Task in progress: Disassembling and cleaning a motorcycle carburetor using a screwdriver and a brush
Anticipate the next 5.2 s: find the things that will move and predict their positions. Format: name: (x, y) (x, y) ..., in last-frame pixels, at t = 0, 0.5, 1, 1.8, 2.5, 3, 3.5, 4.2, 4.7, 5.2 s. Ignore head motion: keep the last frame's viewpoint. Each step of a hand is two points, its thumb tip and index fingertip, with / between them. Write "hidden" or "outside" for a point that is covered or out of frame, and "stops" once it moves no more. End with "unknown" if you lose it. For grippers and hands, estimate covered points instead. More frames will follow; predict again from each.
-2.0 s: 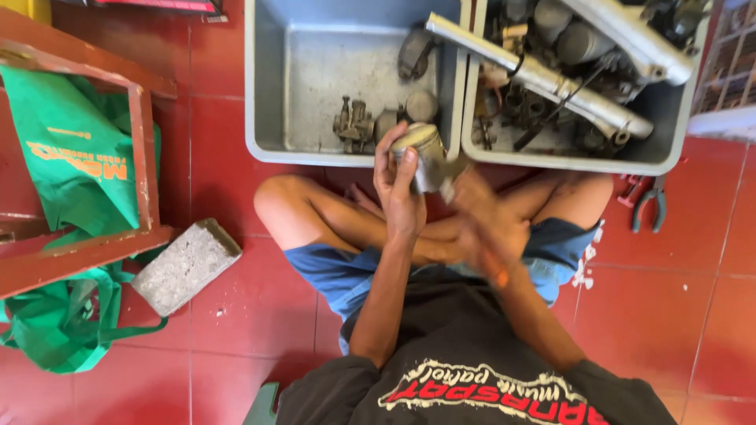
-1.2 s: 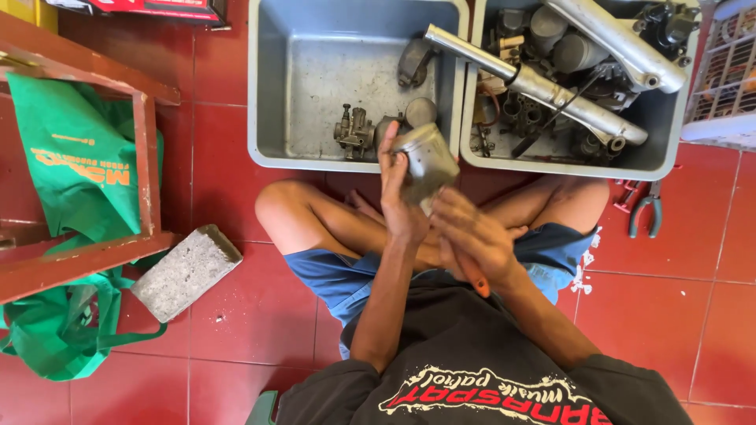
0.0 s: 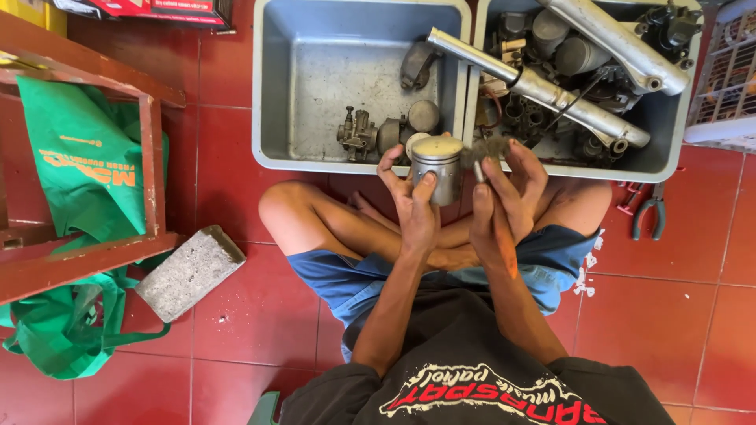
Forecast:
silver metal piston: (436, 168) (435, 172) (432, 181) (440, 188) (450, 183) (444, 186) (401, 165) (417, 174) (423, 187) (428, 195)
orange-handled brush: (497, 210) (494, 212) (492, 217) (524, 162) (542, 169) (522, 186) (571, 193) (544, 227) (482, 208) (485, 218)
left hand: (431, 171)/(397, 141) (428, 175)/(426, 152) (439, 187)/(433, 146) (447, 200)/(442, 162) (449, 198)/(445, 155) (419, 194)/(444, 160) (354, 163)/(415, 136) (380, 172)/(408, 143) (389, 176)/(414, 155) (402, 172)/(427, 164)
right hand: (483, 179)/(485, 152) (473, 181)/(480, 160) (470, 196)/(476, 173) (475, 164)/(476, 168) (486, 176)/(501, 179) (464, 185)/(476, 191) (576, 188)/(535, 199) (550, 228)/(536, 229) (460, 217)/(473, 203) (468, 215)/(468, 211)

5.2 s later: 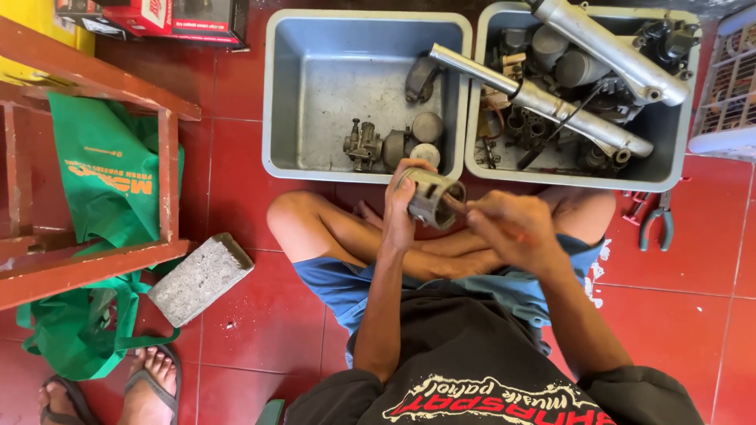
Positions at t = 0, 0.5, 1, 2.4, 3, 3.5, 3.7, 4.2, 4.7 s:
orange-handled brush: (487, 220) (481, 240) (494, 228) (483, 238) (470, 236) (474, 236) (480, 238) (463, 242) (472, 239)
left hand: (407, 176)/(432, 168) (428, 181)/(446, 174) (412, 173)/(428, 169) (434, 181)/(449, 179) (414, 178)/(430, 176) (425, 179)/(440, 178) (411, 178)/(433, 177) (399, 172)/(431, 174) (400, 172)/(424, 174)
right hand: (470, 216)/(471, 213) (457, 225)/(460, 224) (480, 223)/(483, 227) (456, 225)/(463, 223) (456, 232)/(462, 233) (451, 229)/(458, 222) (466, 235)/(472, 231) (451, 247)/(453, 231) (462, 240)/(466, 233)

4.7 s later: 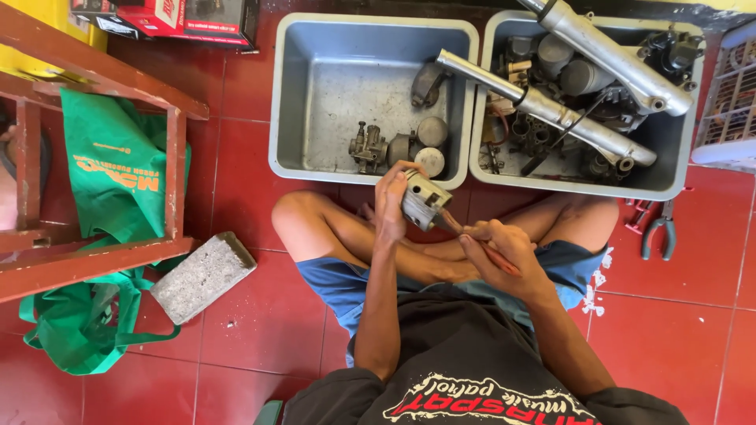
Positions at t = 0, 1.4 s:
silver metal piston: (423, 199) (400, 98)
orange-handled brush: (475, 242) (538, 202)
left hand: (404, 174)/(428, 177) (411, 115)/(398, 80)
right hand: (464, 243)/(469, 236) (533, 198)/(537, 194)

